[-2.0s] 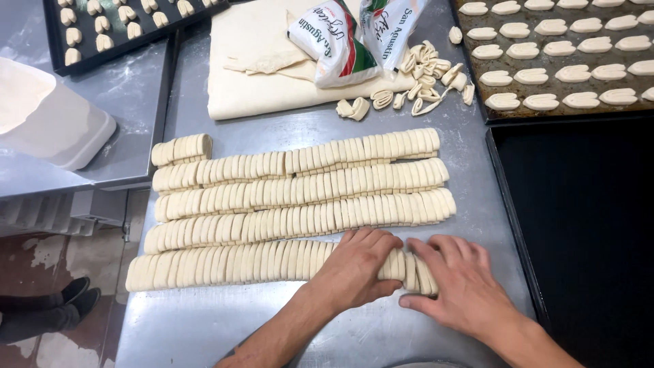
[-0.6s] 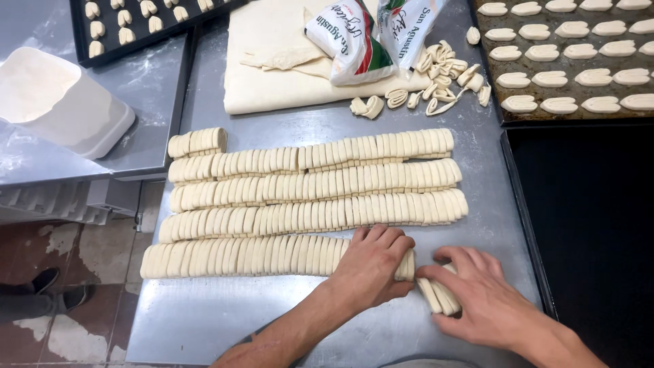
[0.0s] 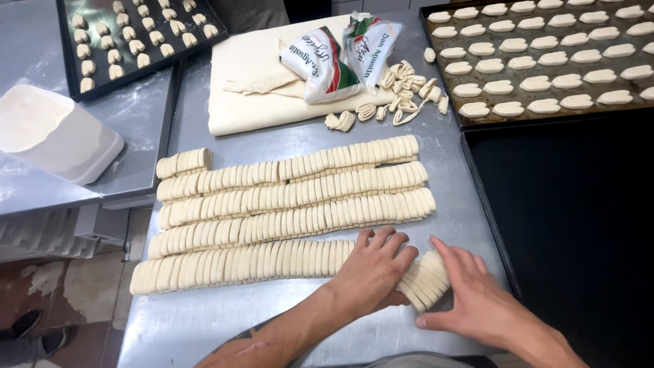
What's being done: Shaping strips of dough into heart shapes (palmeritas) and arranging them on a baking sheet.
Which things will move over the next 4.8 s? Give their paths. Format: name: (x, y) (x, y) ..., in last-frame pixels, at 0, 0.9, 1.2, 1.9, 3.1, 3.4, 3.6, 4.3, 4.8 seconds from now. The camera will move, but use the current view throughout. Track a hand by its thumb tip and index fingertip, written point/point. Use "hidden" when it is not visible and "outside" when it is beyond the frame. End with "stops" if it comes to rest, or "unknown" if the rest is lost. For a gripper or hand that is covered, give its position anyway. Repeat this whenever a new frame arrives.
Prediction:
stack of sliced dough: (427, 280) (416, 348) outside (506, 319) (472, 262) (465, 252) (488, 236) (497, 233) (486, 237)
heart-shaped dough slice: hidden hidden hidden hidden hidden hidden hidden (515, 220) (530, 221)
left hand: (401, 301)/(410, 252) (409, 354)/(420, 343) outside/(440, 364) (502, 331)/(488, 288) unknown
right hand: (419, 324)/(437, 242) outside/(398, 302) outside/(427, 337) (554, 340)/(521, 289) (503, 157)/(492, 138) (524, 223)/(502, 198) (517, 255)/(504, 224) (528, 244)/(517, 215) (541, 244)/(528, 211)

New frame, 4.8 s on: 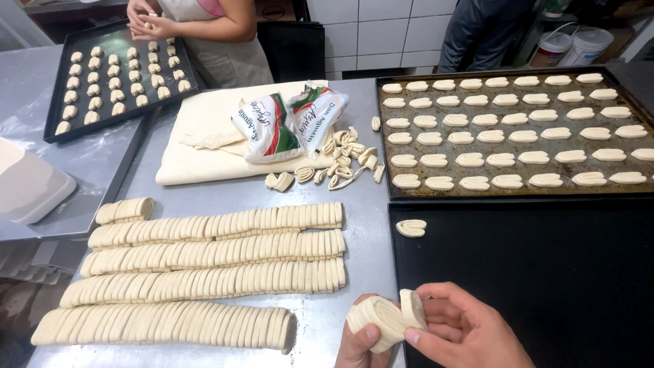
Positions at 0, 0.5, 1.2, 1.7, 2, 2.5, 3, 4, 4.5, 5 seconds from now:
stack of sliced dough: (375, 322) (376, 324) (352, 351) (375, 342) (386, 340) (369, 345) (394, 342) (390, 355) (368, 360) (381, 367)
heart-shaped dough slice: (413, 311) (417, 321) (418, 264) stops
heart-shaped dough slice: hidden hidden hidden hidden (409, 334) (423, 310) stops
heart-shaped dough slice: hidden hidden hidden hidden hidden hidden (413, 337) (425, 349) (432, 355) (432, 355)
heart-shaped dough slice: hidden hidden hidden hidden hidden hidden hidden (407, 351) outside outside
left hand: (374, 323)/(380, 296) (372, 327)/(380, 301) (345, 357)/(353, 323) (380, 349)/(384, 321) (395, 344)/(395, 319) (374, 349)/(372, 319) (407, 352)/(404, 324) outside/(400, 333) outside/(372, 332) outside/(392, 349)
right hand: (414, 340)/(414, 300) (421, 350)/(417, 309) (426, 279)/(418, 259) outside/(393, 328) (414, 363)/(409, 329) (430, 330)/(421, 300) outside/(411, 333) outside/(404, 347) outside outside/(400, 359)

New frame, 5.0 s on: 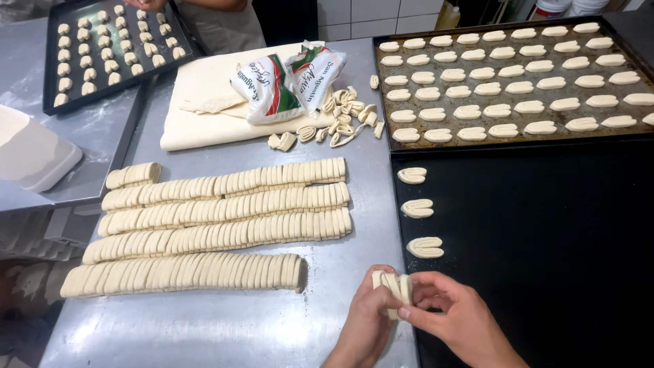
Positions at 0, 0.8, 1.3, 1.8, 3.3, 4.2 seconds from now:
stack of sliced dough: (389, 291) (344, 316) (342, 318) (333, 330) (338, 325) (348, 321)
heart-shaped dough slice: (406, 289) outside stops
left hand: (392, 304)/(399, 276) (342, 320)/(344, 297) (340, 327)/(340, 300) (331, 338)/(332, 306) (337, 333)/(337, 304) (341, 330)/(347, 300)
right hand: (406, 316)/(406, 286) outside/(449, 358) (441, 260)/(441, 239) (428, 212)/(422, 194) (464, 354)/(455, 327) (427, 349)/(425, 311)

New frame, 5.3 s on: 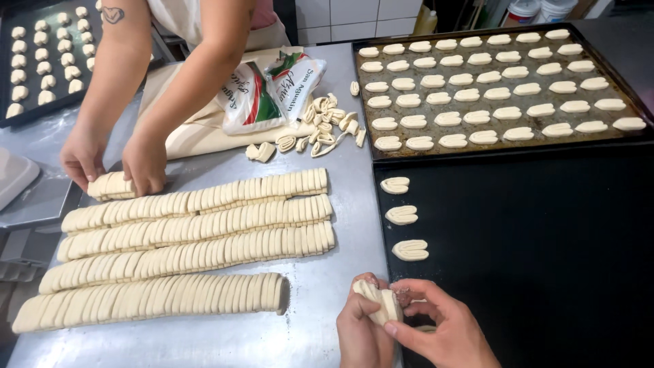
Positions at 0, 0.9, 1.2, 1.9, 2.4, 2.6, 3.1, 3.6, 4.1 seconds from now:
stack of sliced dough: (377, 303) (393, 310) (395, 302) (397, 318) (397, 318) (393, 319) hidden hidden hidden
heart-shaped dough slice: (391, 305) (432, 186) stops
heart-shaped dough slice: hidden hidden hidden hidden hidden (414, 316) (453, 289) (446, 223) (444, 220)
heart-shaped dough slice: hidden hidden hidden hidden hidden hidden (396, 305) (367, 331) (371, 313)
left hand: (375, 311)/(373, 281) (367, 309)/(381, 287) (350, 286)/(395, 271) (359, 297)/(400, 271) (362, 293)/(401, 274) (360, 294)/(400, 274) (362, 284)/(402, 267) (335, 310)/(368, 291) (340, 295)/(371, 269)
right hand: (392, 331)/(395, 292) (439, 204)/(429, 181) (422, 332)/(412, 289) (407, 349)/(398, 305) (415, 341)/(403, 311) (425, 334)/(408, 304) (469, 297)/(446, 271) (454, 236)/(445, 214) (449, 247)/(440, 217)

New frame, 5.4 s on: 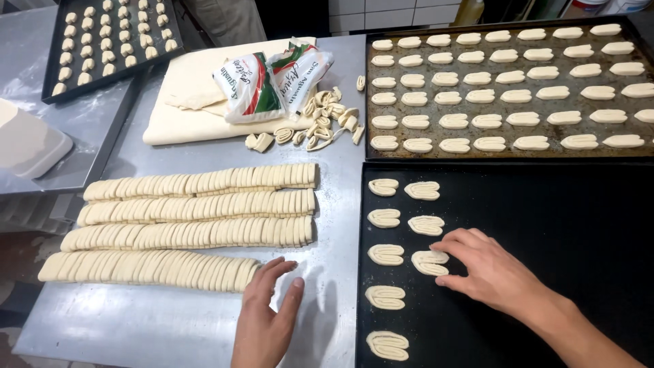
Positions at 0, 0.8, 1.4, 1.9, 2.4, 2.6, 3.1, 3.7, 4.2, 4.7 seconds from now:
heart-shaped dough slice: (430, 263) (432, 263) (432, 263) (431, 256) (448, 248) stops
left hand: (302, 282)/(299, 270) (419, 201)/(424, 178) (420, 197)/(427, 181) (399, 223)/(395, 212) (333, 324)/(334, 281) (245, 345)/(248, 315) (182, 291)/(188, 266) (188, 301)/(198, 265) (188, 304)/(199, 268) (193, 305)/(198, 264)
right hand: (441, 281)/(435, 251) (433, 238)/(436, 211) (435, 229)/(433, 209) (437, 265)/(434, 248) (391, 287)/(376, 266) (334, 314)/(334, 291) (208, 294)/(230, 250) (205, 292)/(229, 258) (212, 297)/(230, 262) (208, 309)/(225, 262)

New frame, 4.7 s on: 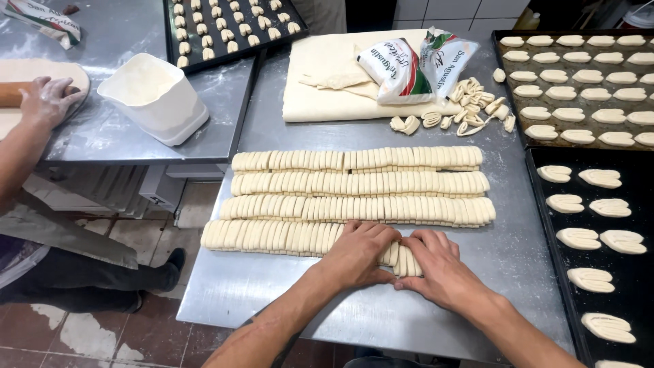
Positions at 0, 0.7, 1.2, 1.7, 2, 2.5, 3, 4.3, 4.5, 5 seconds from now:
stack of sliced dough: (413, 261) (415, 263) (414, 264) (424, 279) (421, 277) (423, 294) (426, 360) (560, 312) (584, 312) (578, 346)
heart-shaped dough slice: hidden hidden hidden hidden hidden hidden hidden (587, 313) (608, 310) outside
left hand: (394, 282)/(397, 240) (390, 276)/(396, 241) (389, 272)/(395, 239) (396, 282)/(401, 236) (395, 283)/(404, 286) (359, 358)/(373, 364) (410, 347)/(421, 331) (564, 333)/(543, 286) (593, 331)/(568, 288) (585, 357)/(554, 316)
right hand: (395, 289)/(402, 242) (404, 279)/(406, 249) (402, 281)/(403, 247) (414, 313)/(421, 247) (420, 306)/(429, 246) (433, 325)/(410, 254) outside/(417, 315) (601, 351)/(584, 305) (627, 343)/(603, 305) outside

